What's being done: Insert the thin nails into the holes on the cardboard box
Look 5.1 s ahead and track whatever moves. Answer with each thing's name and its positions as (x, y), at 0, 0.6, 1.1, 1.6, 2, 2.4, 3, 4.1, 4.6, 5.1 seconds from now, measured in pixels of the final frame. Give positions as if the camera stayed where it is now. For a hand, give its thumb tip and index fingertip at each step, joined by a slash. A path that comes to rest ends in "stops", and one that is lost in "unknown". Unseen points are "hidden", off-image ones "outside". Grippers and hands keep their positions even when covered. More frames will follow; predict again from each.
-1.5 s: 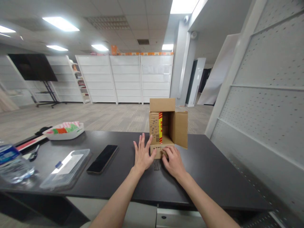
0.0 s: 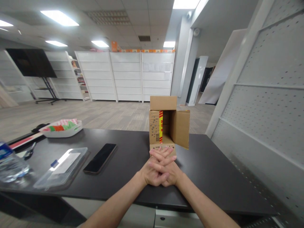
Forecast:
left hand: (167, 174)/(175, 157) (171, 172)/(172, 162) (172, 172)/(173, 162) (169, 171)/(172, 152) (167, 162)/(159, 141) (155, 148)/(151, 137) (152, 146)/(150, 141) (152, 146)/(150, 142) (152, 146)/(147, 141) (152, 146)/(147, 142)
right hand: (159, 176)/(148, 167) (158, 165)/(150, 165) (158, 164)/(150, 164) (154, 166)/(148, 162) (160, 157)/(159, 146) (166, 152)/(166, 139) (165, 152)/(161, 144) (164, 153)/(161, 146) stops

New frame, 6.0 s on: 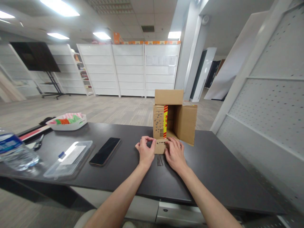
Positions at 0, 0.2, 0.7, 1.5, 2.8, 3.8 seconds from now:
right hand: (169, 149)/(166, 143) (169, 148)/(166, 143) (168, 145)/(166, 143) (167, 141)/(166, 141) (166, 140)/(166, 141) (168, 163)/(165, 165)

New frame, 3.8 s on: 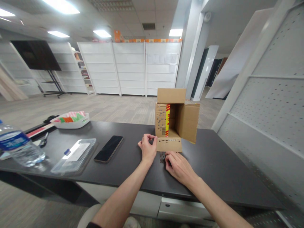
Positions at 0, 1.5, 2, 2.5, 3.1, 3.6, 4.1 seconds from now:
right hand: (170, 160)/(167, 162) (167, 163)/(162, 163) (169, 153)/(166, 152) (169, 142)/(168, 136) (169, 143)/(168, 137) (170, 143)/(168, 139) (170, 143)/(168, 141)

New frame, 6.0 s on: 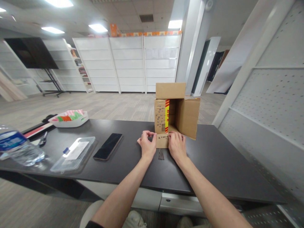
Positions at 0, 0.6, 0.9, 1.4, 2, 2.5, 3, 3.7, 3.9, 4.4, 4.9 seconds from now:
thin dark nail: hidden hidden hidden hidden hidden (166, 137) (169, 137) (170, 145) (170, 147) (168, 154) (168, 157)
right hand: (170, 137)/(169, 137) (170, 136)/(169, 136) (170, 137)/(169, 136) (170, 137)/(169, 137) (170, 137)/(169, 137) (168, 139)/(166, 139) (170, 140)/(169, 136) (172, 149)/(168, 146) (173, 150)/(169, 148) (171, 152)/(168, 152) (170, 153)/(168, 155)

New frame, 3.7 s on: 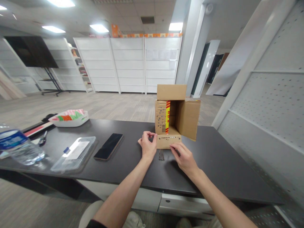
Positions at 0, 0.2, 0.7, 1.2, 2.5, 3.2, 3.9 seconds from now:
thin dark nail: (170, 146) (170, 148) (168, 154) (168, 158) (164, 156) stops
right hand: (173, 150)/(169, 147) (173, 151)/(170, 149) (171, 153)/(168, 153) (170, 154)/(169, 156) (166, 158)/(167, 160) (166, 159)/(166, 162) (166, 160)/(165, 162)

